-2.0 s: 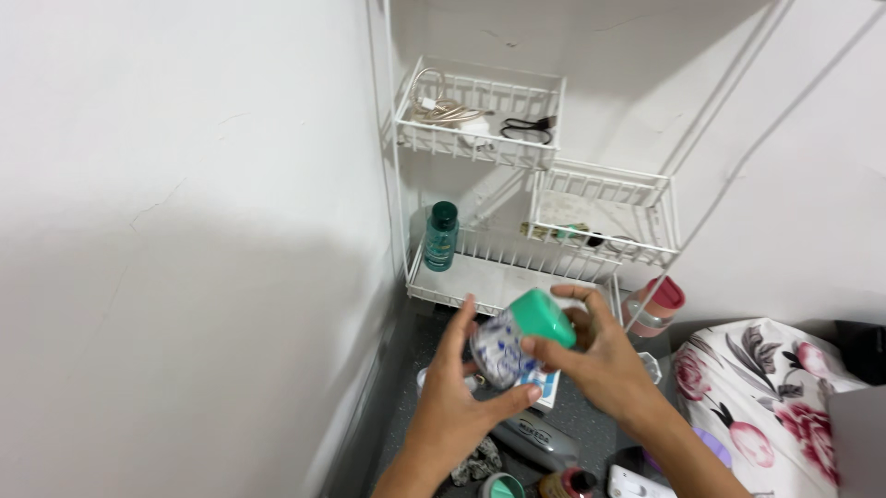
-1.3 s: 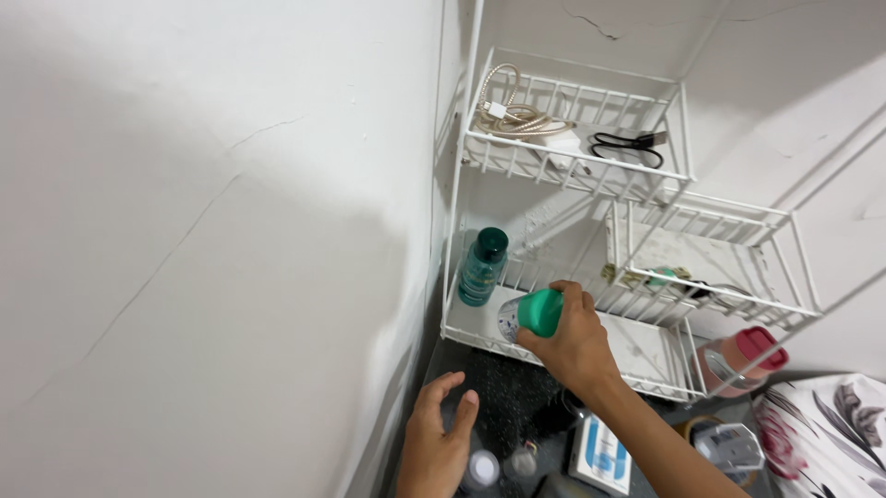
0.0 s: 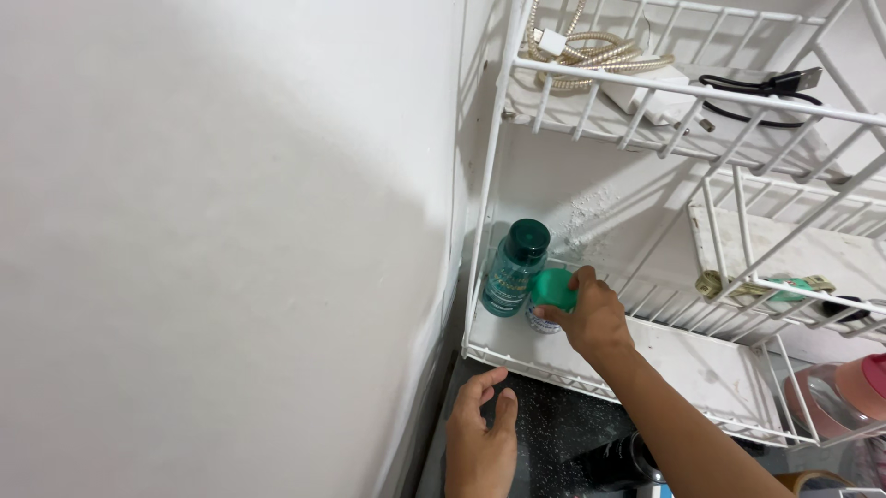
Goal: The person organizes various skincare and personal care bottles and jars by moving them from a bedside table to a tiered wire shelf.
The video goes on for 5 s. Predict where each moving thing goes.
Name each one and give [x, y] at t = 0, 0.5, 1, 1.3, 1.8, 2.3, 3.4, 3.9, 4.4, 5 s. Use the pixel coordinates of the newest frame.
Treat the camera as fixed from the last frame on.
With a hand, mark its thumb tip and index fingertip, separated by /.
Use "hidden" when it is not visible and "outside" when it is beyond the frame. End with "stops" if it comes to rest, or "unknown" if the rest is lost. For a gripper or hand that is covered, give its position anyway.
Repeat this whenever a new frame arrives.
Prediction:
small jar with green lid: [551, 299] [554, 294] [584, 319] stops
left hand: [512, 389]/[504, 369] [511, 393]/[501, 370] [488, 412]/[481, 382] [496, 497]/[487, 451] outside unknown
right hand: [538, 315]/[575, 290] [551, 320]/[565, 305] [595, 316]/[595, 303] [659, 380]/[655, 357] outside unknown

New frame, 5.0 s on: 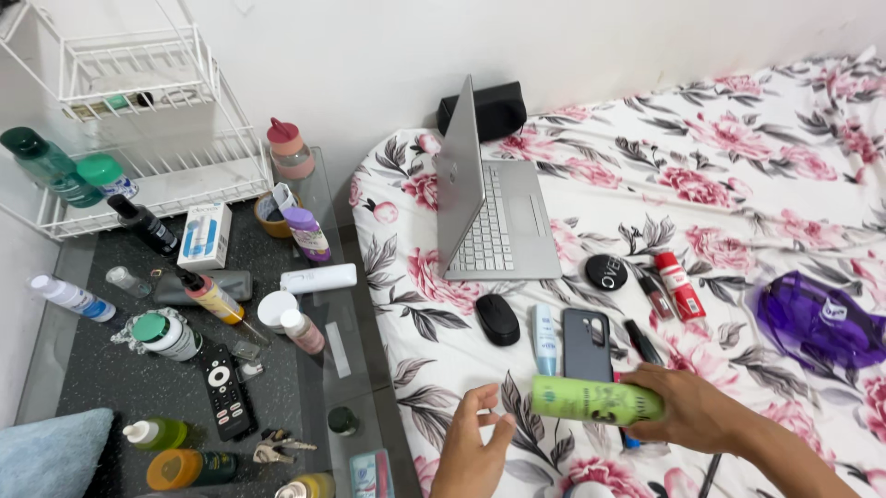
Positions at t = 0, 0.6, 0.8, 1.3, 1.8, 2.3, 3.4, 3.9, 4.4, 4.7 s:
light green pump bottle: [598, 401] [382, 336] [270, 311] [93, 282] [62, 249] [61, 223] [83, 171] [139, 180] [173, 180] [177, 179]
left hand: [511, 417]/[494, 388] [398, 340]/[411, 342] [325, 330]/[343, 328] [191, 315]/[218, 316] [157, 305]/[178, 314] [138, 289]/[153, 304] [115, 258]/[133, 254] [113, 243]/[134, 244] [130, 249]/[148, 247] [118, 243]/[137, 240]
right hand: [634, 433]/[616, 385] [472, 370]/[471, 313] [416, 329]/[433, 247] [288, 242]/[295, 263] [189, 204]/[199, 215] [125, 189]/[150, 197] [140, 177]/[141, 164] [171, 172]/[178, 162] [189, 164]/[198, 154] [197, 169]/[201, 146]

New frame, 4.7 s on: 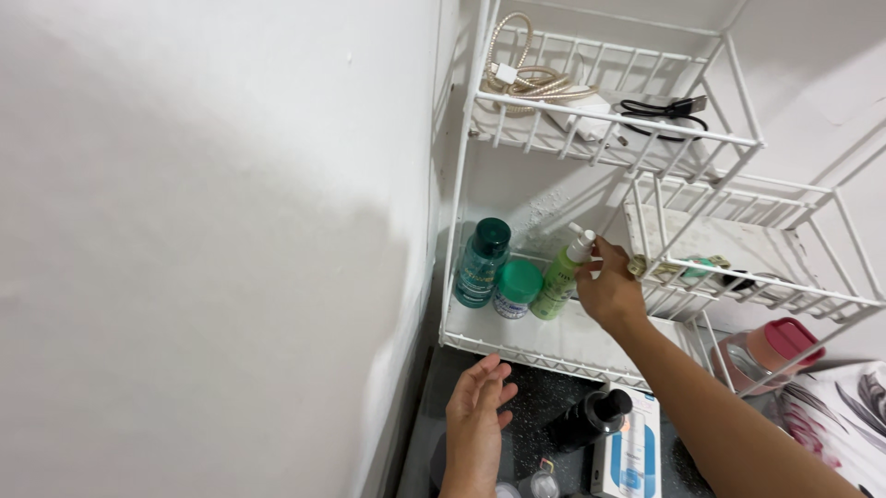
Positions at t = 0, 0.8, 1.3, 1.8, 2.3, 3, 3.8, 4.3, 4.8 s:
light green pump bottle: [559, 279] [602, 283] stops
black bottle with white logo: [588, 419] [588, 419] [588, 419] [588, 419] [616, 430] outside outside outside [811, 193]
left hand: [495, 372]/[499, 360] [569, 429]/[567, 396] outside/[630, 473] [618, 472]/[601, 438] [542, 460]/[538, 434] outside/[608, 452] outside/[771, 474] [721, 416]/[650, 330] [698, 282]/[673, 258]
right hand: [581, 272]/[594, 239] [740, 414]/[704, 383] [765, 491]/[741, 439] [607, 441]/[640, 361] [598, 396]/[610, 368] [792, 469]/[738, 422] outside outside [731, 208]/[763, 188]

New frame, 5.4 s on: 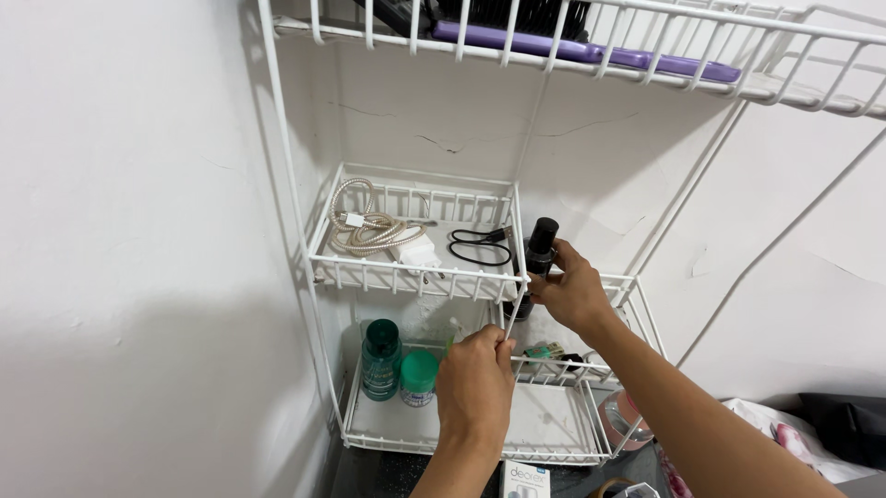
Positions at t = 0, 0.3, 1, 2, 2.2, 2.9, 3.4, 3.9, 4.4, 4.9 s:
yellow and pink spray bottle: outside outside outside outside outside outside outside [682, 379] [591, 269] [568, 269]
left hand: [509, 343]/[504, 348] [509, 344]/[503, 348] [503, 362]/[487, 329] outside outside outside outside [574, 444]/[526, 396] [509, 331]/[502, 326] [515, 339]/[515, 337]
right hand: [529, 276]/[543, 244] [526, 279]/[540, 247] [559, 305]/[574, 267] outside outside outside outside/[695, 488] [636, 389]/[632, 348] [572, 284]/[587, 265] [558, 283]/[567, 264]

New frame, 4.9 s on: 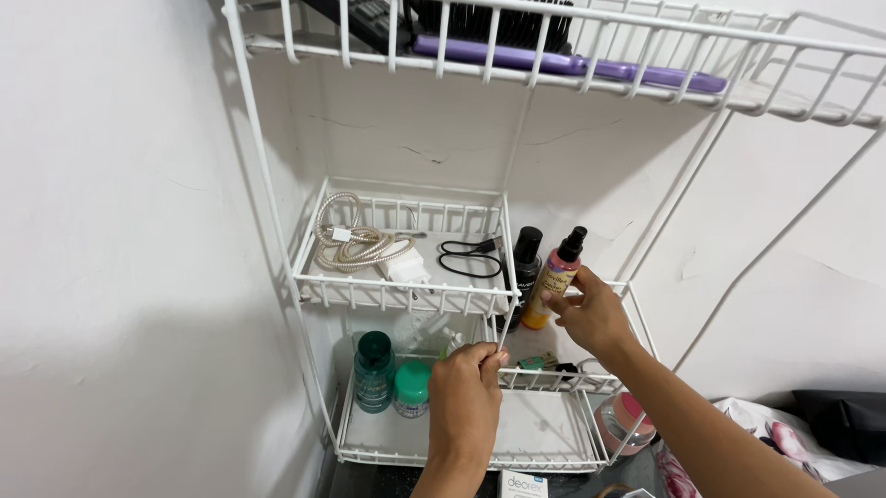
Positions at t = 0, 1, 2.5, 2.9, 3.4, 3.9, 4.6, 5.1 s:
left hand: [499, 355]/[499, 352] [504, 355]/[487, 341] outside outside outside outside outside outside
right hand: [544, 293]/[554, 272] [562, 327]/[579, 283] outside outside outside outside outside outside

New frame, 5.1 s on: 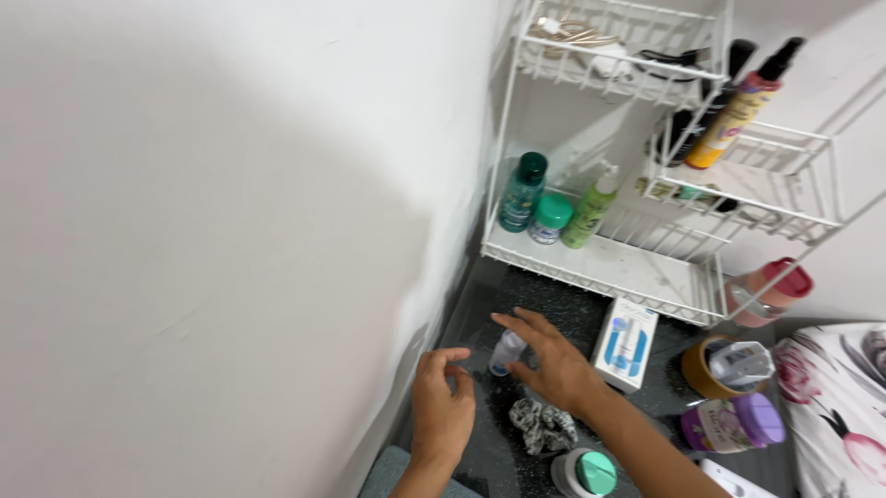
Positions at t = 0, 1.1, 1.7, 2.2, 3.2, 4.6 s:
white and blue spray bottle: [507, 351] [741, 219] [724, 140] [699, 138] [746, 126] [746, 126]
white jar with mint lid: [584, 473] [584, 473] [584, 473] [584, 473] [584, 473] [755, 284]
left hand: [461, 374]/[464, 355] [558, 323]/[571, 308] [644, 263]/[621, 206] [641, 258]/[628, 205] [578, 392]/[580, 377] unknown
right hand: [509, 371]/[493, 312] [733, 250]/[775, 211] [695, 162]/[727, 122] [681, 162]/[707, 110] [609, 461]/[601, 405] [755, 286]/[788, 258]

